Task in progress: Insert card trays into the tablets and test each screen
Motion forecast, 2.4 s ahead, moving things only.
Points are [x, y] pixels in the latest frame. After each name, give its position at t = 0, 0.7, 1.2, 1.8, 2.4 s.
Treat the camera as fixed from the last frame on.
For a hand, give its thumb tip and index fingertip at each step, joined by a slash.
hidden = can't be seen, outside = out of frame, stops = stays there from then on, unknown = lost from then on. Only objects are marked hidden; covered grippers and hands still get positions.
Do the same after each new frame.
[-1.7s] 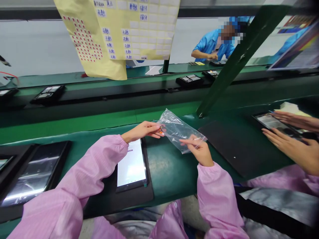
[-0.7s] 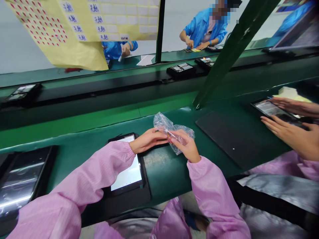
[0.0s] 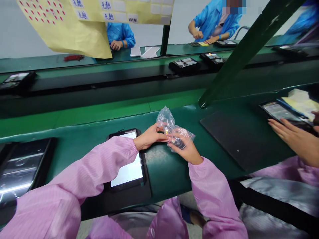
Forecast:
left hand: [171, 138]/[170, 127] [167, 134]/[165, 127] [165, 134]/[164, 126] [165, 132]/[165, 124] [169, 136]/[169, 125]
right hand: [169, 144]/[168, 136] [171, 142]/[174, 140] [179, 140]/[179, 140] [185, 140]/[183, 138] [175, 141]/[174, 137]

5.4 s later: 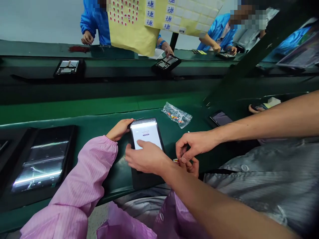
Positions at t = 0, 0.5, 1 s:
black tablet with lit screen: [147, 139] [154, 136] [284, 91]
left hand: [135, 119]/[138, 123] [134, 112]/[140, 114] [134, 123]/[136, 125]
right hand: [139, 149]/[135, 153] [140, 139]/[138, 143] [194, 143]/[187, 141]

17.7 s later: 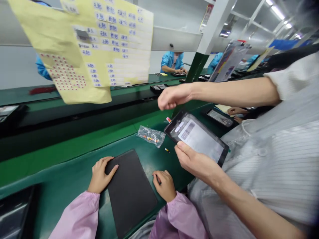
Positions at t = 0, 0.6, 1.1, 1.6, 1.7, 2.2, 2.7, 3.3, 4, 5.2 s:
small orange card tray: [167, 150] [165, 152] [162, 154] [151, 170] [151, 171] [142, 173] [141, 175] [140, 182] [135, 191] [160, 155]
left hand: [117, 166]/[113, 159] [116, 167]/[113, 160] [116, 167]/[113, 159] [139, 180]/[146, 184] [138, 183]/[144, 186] [129, 187]/[135, 186] [128, 189]/[132, 189] [126, 197]/[129, 203] [123, 202]/[126, 209] [137, 138]/[136, 135]

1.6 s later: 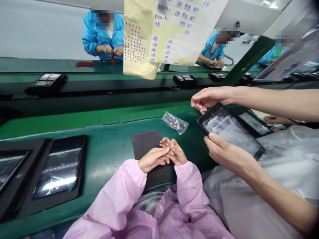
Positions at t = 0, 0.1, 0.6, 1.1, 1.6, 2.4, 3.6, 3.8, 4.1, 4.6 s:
small orange card tray: [171, 150] [171, 151] [165, 149] [165, 150] [165, 155] [164, 158] [181, 140] [183, 139] [179, 138] [178, 140]
left hand: [171, 150]/[173, 156] [171, 151]/[172, 157] [163, 152]/[165, 154] [163, 153]/[164, 155] [161, 157]/[162, 163] [161, 160]/[160, 166] [165, 119]/[163, 117] [166, 116]/[161, 112] [166, 115]/[160, 108] [177, 125]/[176, 117]
right hand: [177, 146]/[174, 151] [172, 147]/[169, 150] [166, 147]/[167, 150] [167, 147]/[168, 151] [171, 151]/[168, 154] [174, 146]/[177, 150] [184, 138]/[184, 141] [184, 138]/[184, 140] [188, 139]/[190, 137] [179, 141]/[178, 141]

